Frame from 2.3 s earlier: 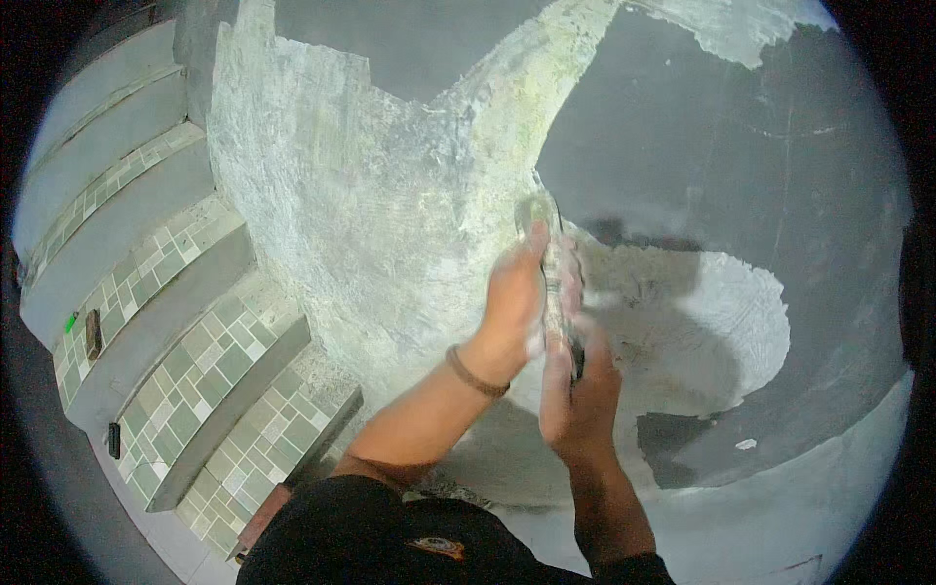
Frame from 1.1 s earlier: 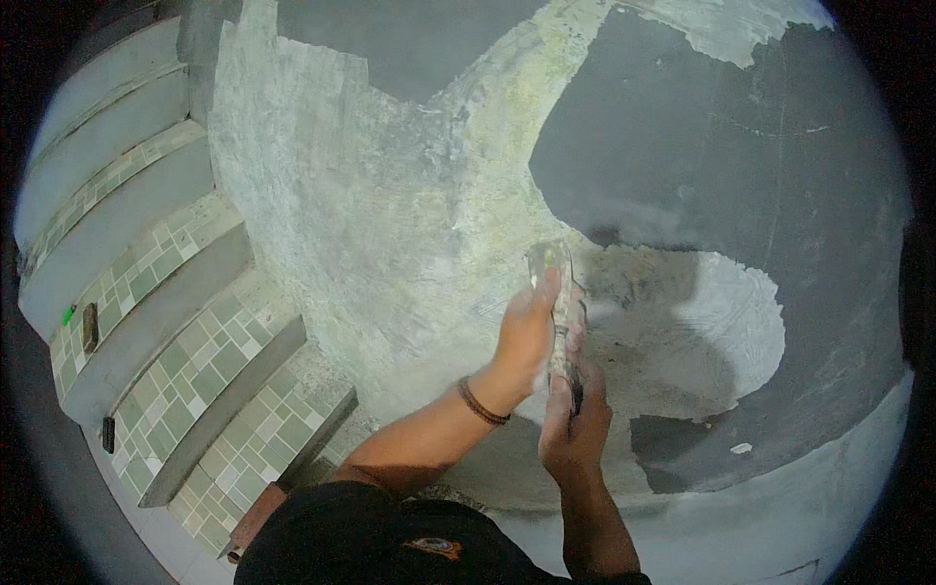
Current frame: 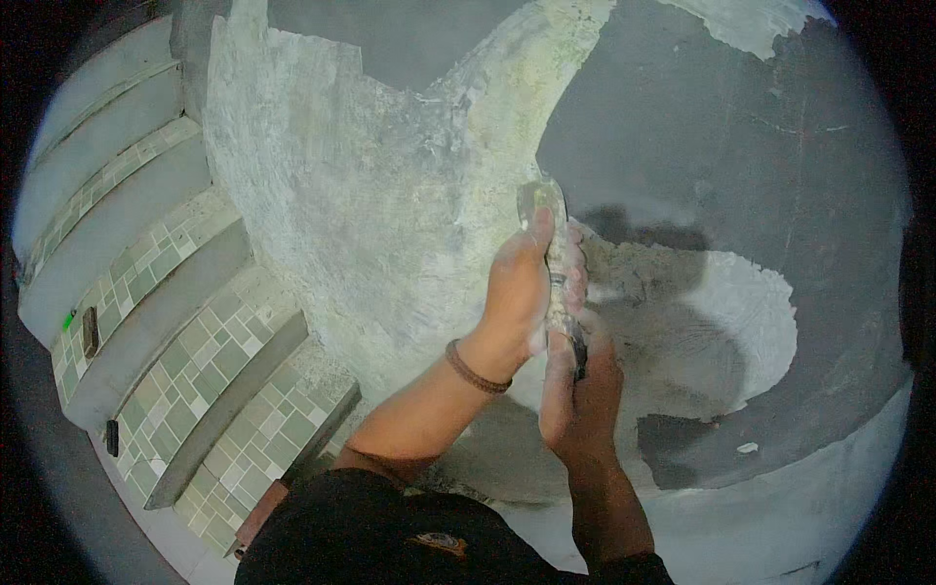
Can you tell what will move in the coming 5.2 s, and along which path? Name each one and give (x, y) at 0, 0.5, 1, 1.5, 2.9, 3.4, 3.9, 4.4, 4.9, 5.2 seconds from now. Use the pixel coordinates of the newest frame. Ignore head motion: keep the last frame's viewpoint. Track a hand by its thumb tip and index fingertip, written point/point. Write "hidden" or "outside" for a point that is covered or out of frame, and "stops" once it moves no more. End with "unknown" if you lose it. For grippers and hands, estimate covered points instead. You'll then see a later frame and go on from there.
metal paint scraper: (556, 272) (556, 287) (545, 264) (547, 256) (585, 514) (583, 549) (579, 582) (579, 572) (573, 575) (567, 579)
left hand: (540, 213)/(574, 242) (545, 218)/(572, 248) (532, 212)/(561, 242) (532, 193)/(562, 222) (594, 163)/(584, 75) (575, 265)/(579, 192) (566, 277)/(571, 212) (563, 275)/(568, 209) (566, 282)/(572, 216) (564, 277)/(574, 215)
right hand: (556, 355)/(572, 323) (553, 345)/(570, 316) (553, 343)/(560, 318) (547, 326)/(564, 295) (577, 540)/(579, 531) (573, 577)/(575, 567) outside outside outside outside

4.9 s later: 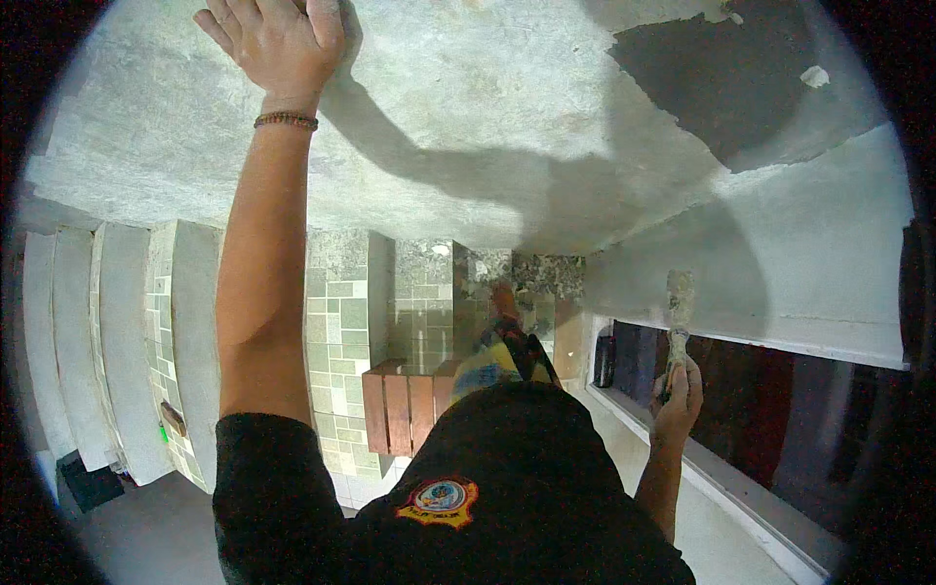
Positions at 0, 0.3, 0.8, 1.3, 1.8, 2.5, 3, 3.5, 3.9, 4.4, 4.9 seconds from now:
metal paint scraper: (679, 331) (675, 338) (678, 323) (673, 314) (663, 309) (675, 254) (693, 150) (704, 45) (677, 41) (691, 22) (698, 15)
right hand: (679, 367)/(675, 358) (675, 368)/(671, 360) (680, 355)/(673, 349) (674, 348)/(671, 339) (669, 344)/(664, 332) (665, 297)/(670, 278) (679, 218)/(689, 180) (693, 128)/(700, 73) (671, 116)/(682, 68) (679, 108)/(692, 59) (692, 105)/(702, 56)

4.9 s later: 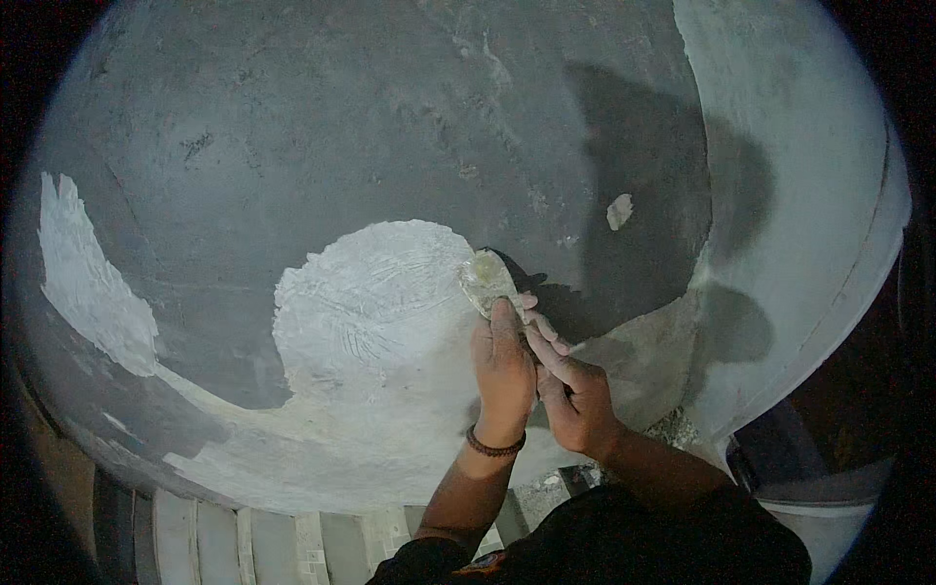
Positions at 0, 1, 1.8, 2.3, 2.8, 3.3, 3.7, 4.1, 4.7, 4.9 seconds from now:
metal paint scraper: (510, 307) (499, 297) (493, 319) (462, 288) (473, 329) (447, 317) (455, 319) (503, 331) (518, 340) (510, 309)
left hand: (505, 308)/(531, 307) (489, 298)/(519, 298) (480, 298)/(506, 300) (451, 295)/(487, 290) (464, 307)/(491, 307) (441, 315)/(464, 312) (450, 319)/(471, 319) (491, 328)/(520, 331) (503, 323)/(532, 332) (505, 315)/(532, 323)
right hand: (545, 373)/(531, 333) (534, 368)/(521, 323) (520, 372)/(507, 325) (512, 371)/(492, 322) (509, 381)/(489, 338) (496, 381)/(473, 339) (497, 384)/(476, 342) (532, 398)/(520, 356) (538, 391)/(526, 352) (539, 384)/(527, 344)

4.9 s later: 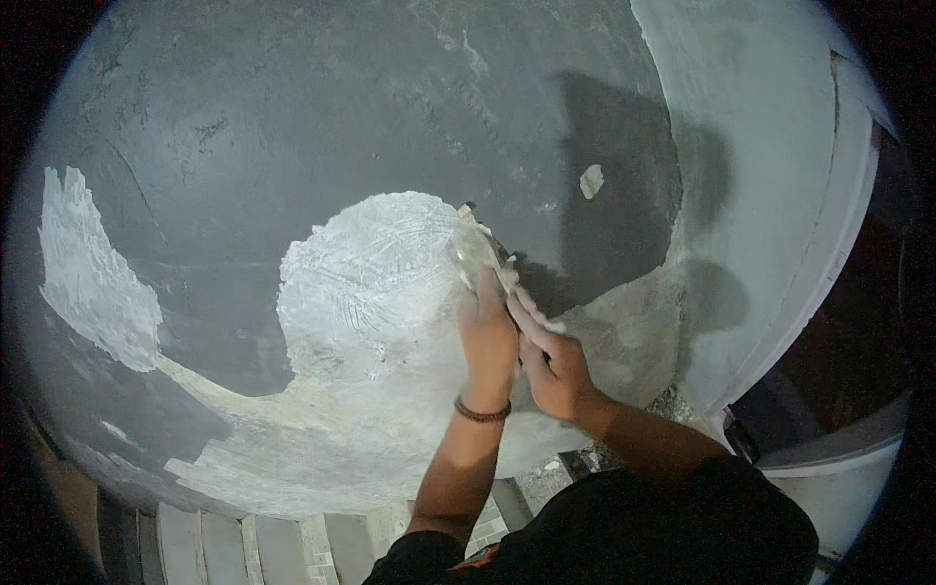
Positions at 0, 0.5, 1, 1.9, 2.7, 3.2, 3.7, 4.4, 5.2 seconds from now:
metal paint scraper: (497, 278) (512, 313) (507, 296) (520, 312) (585, 310) (534, 312) (531, 318) (526, 302) (524, 297)
left hand: (492, 282)/(518, 290) (504, 296)/(526, 304) (501, 295)/(528, 303) (511, 298)/(529, 308) (424, 370)/(412, 351) (439, 337)/(390, 312) (454, 334)/(397, 305) stops
right hand: (529, 348)/(515, 310) (534, 357)/(523, 320) (537, 360)/(523, 326) (543, 357)/(530, 322) (587, 367)/(596, 319) (550, 366)/(558, 312) (544, 367)/(542, 331) (545, 358)/(540, 325) (543, 345)/(534, 308)

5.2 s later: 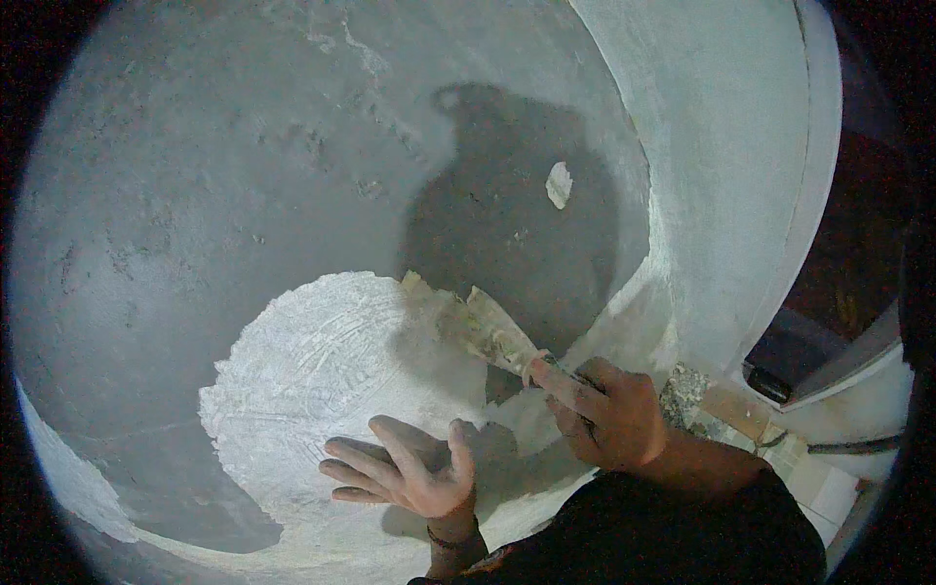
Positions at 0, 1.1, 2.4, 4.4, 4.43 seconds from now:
metal paint scraper: (521, 357) (492, 332) (601, 346) (593, 352) (591, 352)
left hand: (452, 423)/(368, 415) (459, 420)/(373, 412) (407, 285)/(394, 258) (411, 298)/(397, 277) (409, 300)/(397, 280)
right hand: (561, 404)/(539, 368) (543, 389)/(518, 344) (638, 370)/(611, 344) (631, 374)/(605, 352) (629, 376)/(603, 353)

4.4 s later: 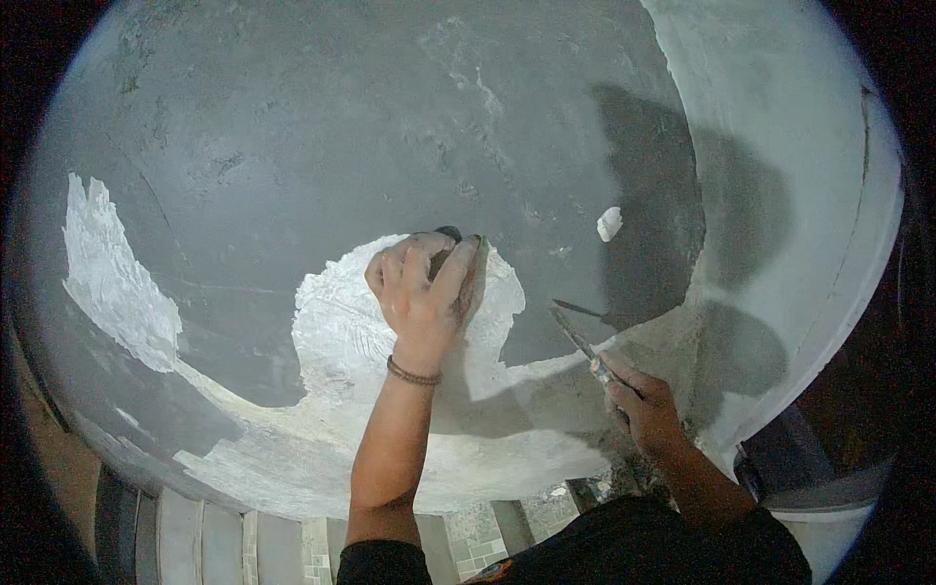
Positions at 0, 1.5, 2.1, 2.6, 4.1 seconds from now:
metal paint scraper: (594, 355) (514, 293) (532, 276) (567, 279) (656, 353)
left hand: (472, 260)/(469, 245) (443, 271)/(435, 249) (448, 253)/(447, 216) (453, 239)/(441, 233) (403, 258)/(399, 227)
right hand: (612, 388)/(603, 361) (543, 347)/(524, 311) (569, 322)/(549, 284) (595, 324)/(584, 284) (673, 389)/(671, 356)

